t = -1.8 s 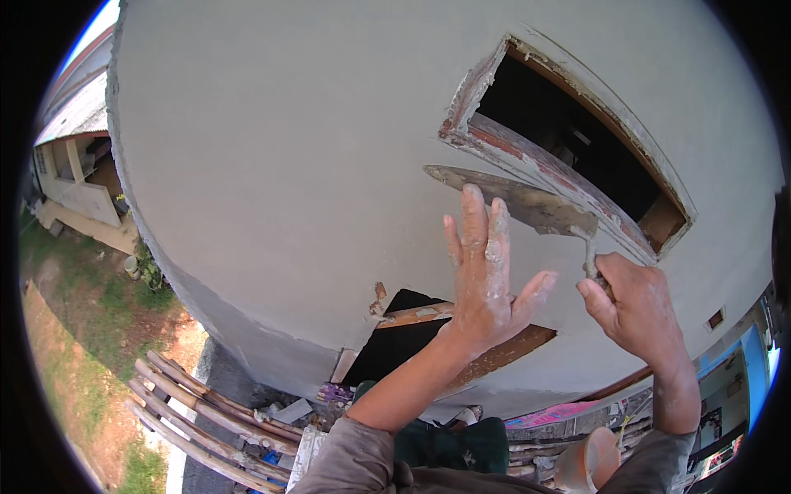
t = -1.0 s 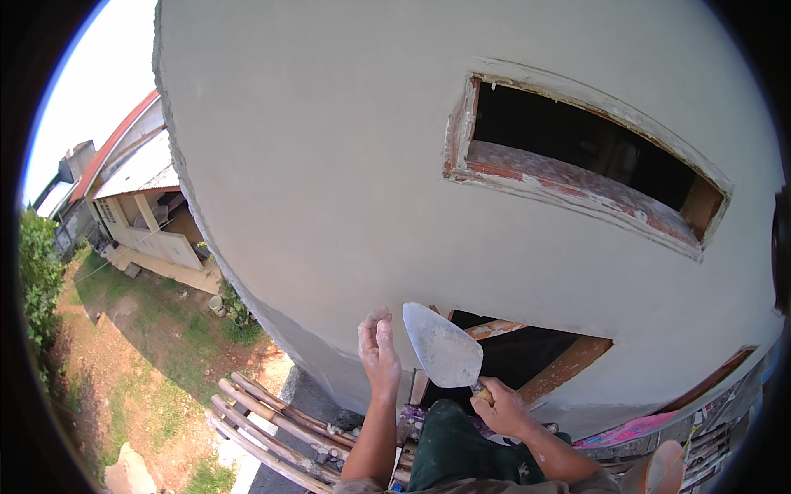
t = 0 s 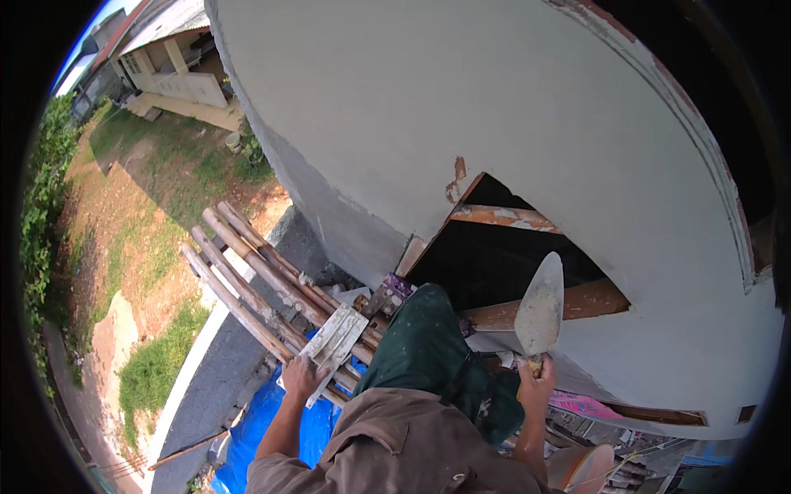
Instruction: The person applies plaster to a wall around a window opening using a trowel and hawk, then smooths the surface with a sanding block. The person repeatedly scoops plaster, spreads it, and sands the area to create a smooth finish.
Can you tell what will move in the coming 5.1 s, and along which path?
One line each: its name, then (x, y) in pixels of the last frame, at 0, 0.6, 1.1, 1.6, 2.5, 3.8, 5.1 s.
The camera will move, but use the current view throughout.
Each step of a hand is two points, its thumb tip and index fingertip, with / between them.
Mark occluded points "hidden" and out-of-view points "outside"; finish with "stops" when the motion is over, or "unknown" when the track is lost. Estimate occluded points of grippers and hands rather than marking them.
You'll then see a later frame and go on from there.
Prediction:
pointed steel trowel with wooden handle: (539, 317) (511, 296) (507, 295) (494, 295) (497, 297) (631, 26) (548, 68)
white rectangular plastering float: (326, 351) hidden hidden hidden hidden hidden outside
left hand: (328, 367)/(305, 359) outside outside outside outside outside outside
right hand: (522, 362)/(534, 351) (496, 346)/(510, 334) (491, 342)/(507, 330) (482, 343)/(495, 330) (484, 346)/(497, 334) (629, 172)/(634, 111) (525, 216)/(552, 149)

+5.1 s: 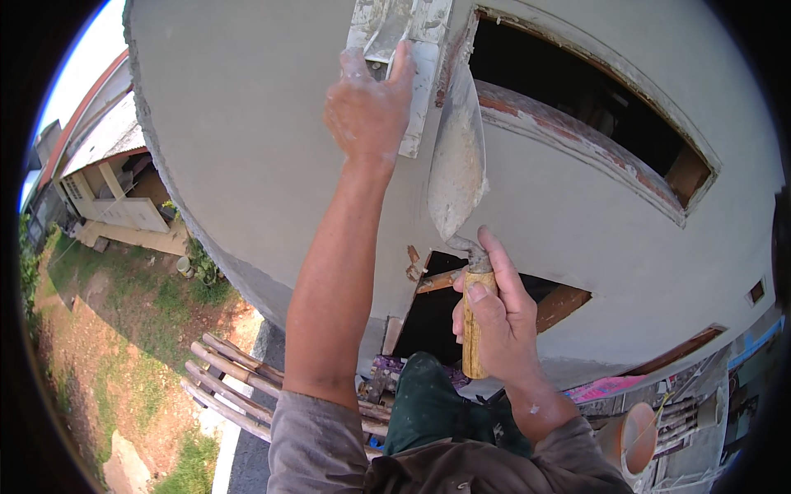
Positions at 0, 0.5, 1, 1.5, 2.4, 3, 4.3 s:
pointed steel trowel with wooden handle: (457, 173) (459, 87) (458, 162) (461, 82) (468, 73) (475, 111) (422, 156)
white rectangular plastering float: (395, 35) (394, 34) (394, 37) (397, 33) (394, 38) (397, 33) (403, 69)
left hand: (407, 50)/(366, 72) (407, 50)/(367, 75) (406, 48)/(364, 71) (407, 50)/(364, 69) (403, 57)/(361, 76) (408, 49)/(366, 70) (396, 63)/(365, 58)
right hand: (473, 285)/(476, 229) (487, 202)/(489, 149) (476, 274)/(478, 220) (484, 193)/(486, 140) (495, 188)/(493, 135) (493, 228)/(490, 173) (437, 258)/(447, 206)

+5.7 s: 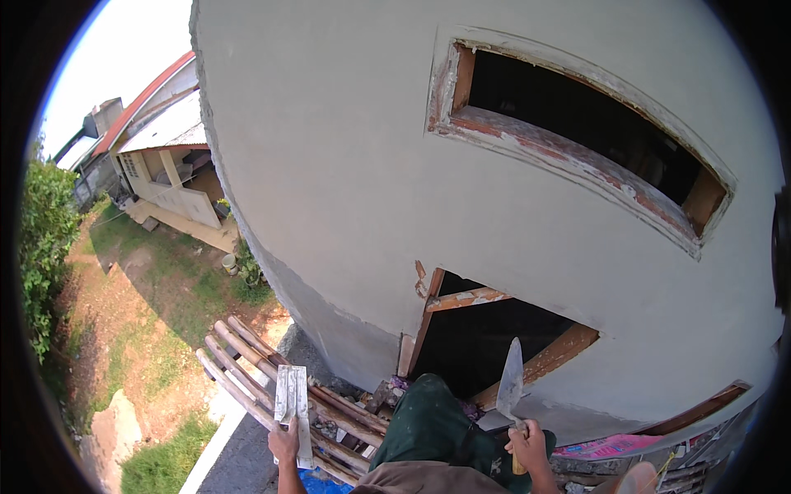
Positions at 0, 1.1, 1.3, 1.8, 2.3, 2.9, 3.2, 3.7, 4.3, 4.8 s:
pointed steel trowel with wooden handle: (509, 388) (613, 129) (576, 72) (548, 99) (542, 110) (531, 139) (566, 174) (500, 225) (526, 111) (451, 145)
left hand: (293, 417)/(280, 421) (520, 138)/(525, 146) (513, 55)/(529, 73) (500, 91)/(509, 120) (494, 108)/(503, 135) (487, 142)/(495, 166) (522, 171)/(519, 191) (457, 180)/(458, 182) (476, 71)/(486, 90) (422, 87)/(436, 75)
right hand: (511, 429)/(513, 428) (639, 214)/(647, 182) (635, 143)/(630, 98) (631, 143)/(608, 102) (621, 154)/(598, 111) (612, 169)/(587, 132) (632, 227)/(617, 179) (502, 297)/(514, 286) (555, 185)/(559, 183) (466, 224)/(473, 224)

